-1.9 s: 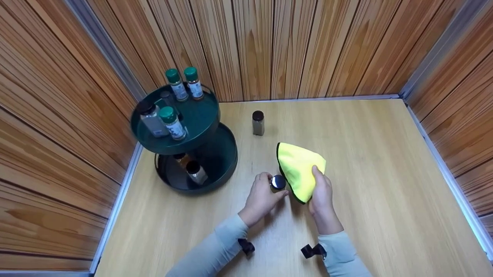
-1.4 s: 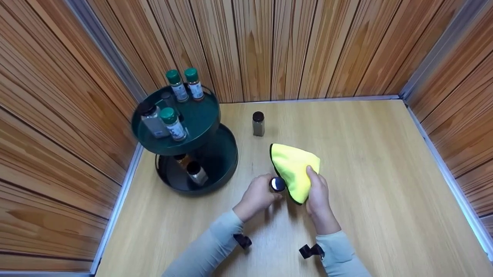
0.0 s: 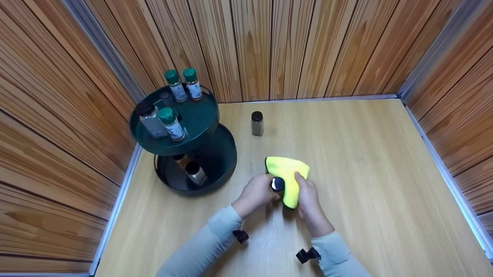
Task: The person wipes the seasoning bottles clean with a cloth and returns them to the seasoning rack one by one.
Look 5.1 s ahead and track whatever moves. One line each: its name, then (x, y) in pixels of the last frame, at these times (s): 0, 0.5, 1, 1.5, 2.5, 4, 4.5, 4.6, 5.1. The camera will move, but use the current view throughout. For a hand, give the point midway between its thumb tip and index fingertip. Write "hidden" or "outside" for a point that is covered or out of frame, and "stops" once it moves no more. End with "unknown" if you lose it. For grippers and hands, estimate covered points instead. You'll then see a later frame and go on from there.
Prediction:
yellow cloth with black trim: (289, 175) (289, 178) (289, 178) (290, 174) (295, 173) (299, 169) (286, 167) (285, 167) (286, 174)
right hand: (297, 176) (297, 179) (299, 179) (299, 178) (308, 174) (313, 169) (297, 169) (296, 170) (294, 177)

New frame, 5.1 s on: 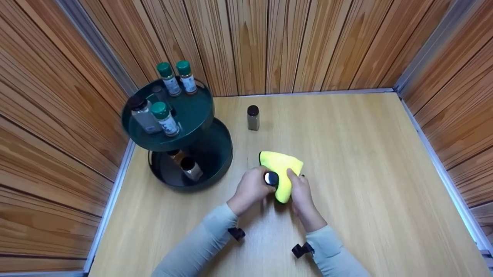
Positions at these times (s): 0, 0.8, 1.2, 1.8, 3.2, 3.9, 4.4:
yellow cloth with black trim: (282, 169) (284, 169) (285, 173) (285, 174) (287, 169) (289, 173) (295, 163)
black-capped bottle of yellow seasoning: (271, 179) (271, 179) (271, 180) (272, 180) (268, 170) (272, 168) (268, 171)
left hand: (276, 184) (276, 183) (276, 184) (276, 183) (277, 175) (279, 167) (279, 174)
right hand: (290, 172) (292, 171) (292, 176) (292, 176) (293, 172) (298, 166) (307, 164)

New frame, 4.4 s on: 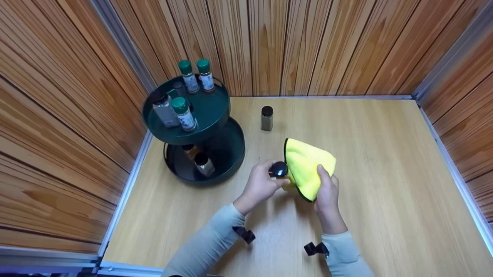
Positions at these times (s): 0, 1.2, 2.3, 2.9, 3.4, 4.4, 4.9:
yellow cloth with black trim: (307, 165) (304, 170) (300, 174) (301, 172) (303, 171) (309, 172) (313, 171)
black-capped bottle of yellow seasoning: (280, 171) (287, 163) (285, 162) (278, 165) (261, 161) (232, 149) (226, 144)
left hand: (290, 174) (293, 165) (291, 163) (283, 166) (267, 161) (236, 146) (229, 139)

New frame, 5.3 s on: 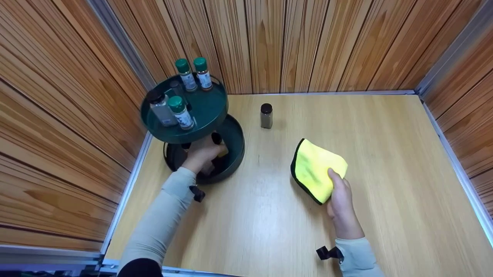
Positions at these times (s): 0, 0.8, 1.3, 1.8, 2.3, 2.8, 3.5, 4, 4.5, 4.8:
left hand: (224, 140) (224, 139) (226, 134) (230, 126) (243, 121) (255, 117) (264, 116) (271, 115) stops

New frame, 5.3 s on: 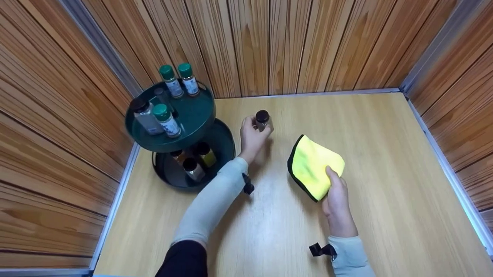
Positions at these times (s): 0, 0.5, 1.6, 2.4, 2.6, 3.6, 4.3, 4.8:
yellow cloth with black trim: (313, 165) (313, 166) (309, 163) (283, 155) (276, 152) (269, 155) (274, 154) (271, 158)
black-capped bottle of brown seasoning: (263, 122) (270, 145) (272, 166) (272, 167) (266, 167) hidden hidden hidden
left hand: (268, 124) (273, 148) (276, 169) stops
right hand: (328, 166) (328, 166) (320, 164) (284, 159) (279, 158) (273, 160) (279, 161) (276, 170)

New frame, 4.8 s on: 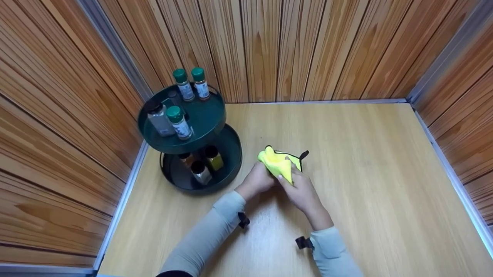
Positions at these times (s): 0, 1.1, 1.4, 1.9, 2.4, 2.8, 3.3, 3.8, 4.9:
yellow cloth with black trim: (279, 163) (295, 160) (294, 165) (295, 164) (294, 160) (296, 168) (296, 166) (297, 163) (308, 163)
right hand: (284, 175) (305, 162) (304, 166) (303, 166) (304, 162) (304, 169) (303, 171) (303, 168) (321, 163)

